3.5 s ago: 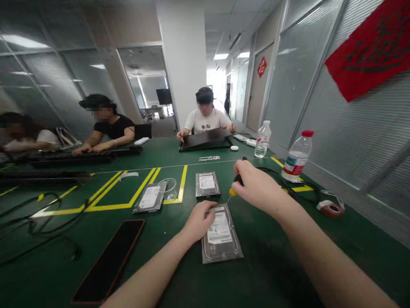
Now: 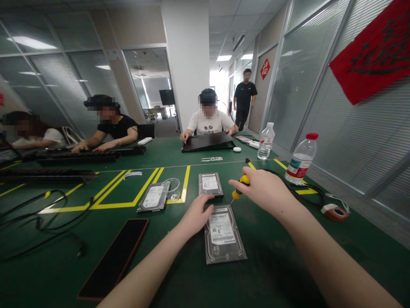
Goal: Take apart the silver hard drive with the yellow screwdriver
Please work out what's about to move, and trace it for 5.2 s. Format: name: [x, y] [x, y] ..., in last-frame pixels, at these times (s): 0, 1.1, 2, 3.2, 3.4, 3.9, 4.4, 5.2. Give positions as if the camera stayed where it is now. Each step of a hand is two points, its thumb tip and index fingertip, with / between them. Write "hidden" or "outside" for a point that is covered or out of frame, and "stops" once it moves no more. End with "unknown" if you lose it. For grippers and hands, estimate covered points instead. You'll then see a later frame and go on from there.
yellow and black screwdriver: [240, 188] [247, 179] [245, 171] [258, 159] [256, 161] [249, 170] stops
silver hard drive: [224, 234] [228, 232] [259, 223] stops
silver hard drive: [210, 185] [210, 185] [210, 185] [211, 223] [204, 240] stops
left hand: [212, 207]/[216, 200] [215, 245]/[212, 239] [248, 231]/[240, 223] [215, 208]/[211, 201] [209, 221]/[206, 206] [168, 232]/[171, 230] [166, 229]/[168, 235] [216, 232]/[217, 235]
right hand: [230, 180]/[244, 182] [242, 167]/[251, 172] [245, 161]/[252, 164] [263, 149]/[266, 153] [261, 150]/[264, 154] [251, 158]/[254, 162] [251, 158]/[257, 163] [251, 159]/[257, 165]

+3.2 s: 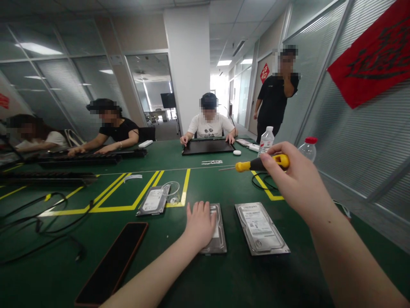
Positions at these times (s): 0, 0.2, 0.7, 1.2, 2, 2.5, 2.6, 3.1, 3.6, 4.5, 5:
yellow and black screwdriver: [256, 164] [254, 166] [248, 174] stops
silver hard drive: [210, 228] [203, 244] stops
left hand: [214, 212]/[210, 204] [208, 225]/[205, 210] [167, 237]/[170, 235] [165, 233]/[167, 239] [216, 237]/[216, 240] [221, 244]/[220, 244] [220, 241]/[224, 242] [223, 240]/[226, 245] [219, 238]/[221, 242] stops
right hand: [261, 154]/[264, 158] [259, 156]/[262, 159] [249, 163]/[253, 167] [250, 163]/[255, 168] [249, 164]/[256, 169] [249, 164]/[256, 170] [249, 164]/[257, 170] [251, 164]/[256, 170] [249, 165]/[255, 171] stops

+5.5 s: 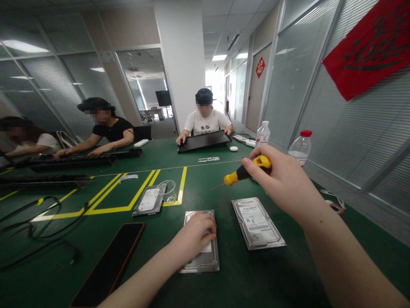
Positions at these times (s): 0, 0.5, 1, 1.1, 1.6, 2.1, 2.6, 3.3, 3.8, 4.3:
yellow and black screwdriver: [243, 172] [236, 199] [222, 210] [221, 210] [222, 210] [220, 210] [220, 211] [212, 218] [215, 211] [221, 212]
left hand: [215, 236]/[217, 239] [212, 234]/[216, 236] [212, 233]/[216, 237] [212, 233]/[216, 236] [212, 234]/[216, 237] [213, 234]/[216, 238] [212, 232]/[217, 232] [212, 229]/[217, 223] [203, 216]/[208, 210] [205, 218]/[208, 216]
right hand: [242, 160]/[251, 166] [231, 183]/[241, 186] [216, 197]/[223, 198] [215, 199]/[222, 199] [215, 198]/[222, 198] [213, 200]/[215, 198] [212, 201]/[218, 200] [207, 211]/[206, 211] [214, 205]/[211, 201] [214, 207]/[216, 203]

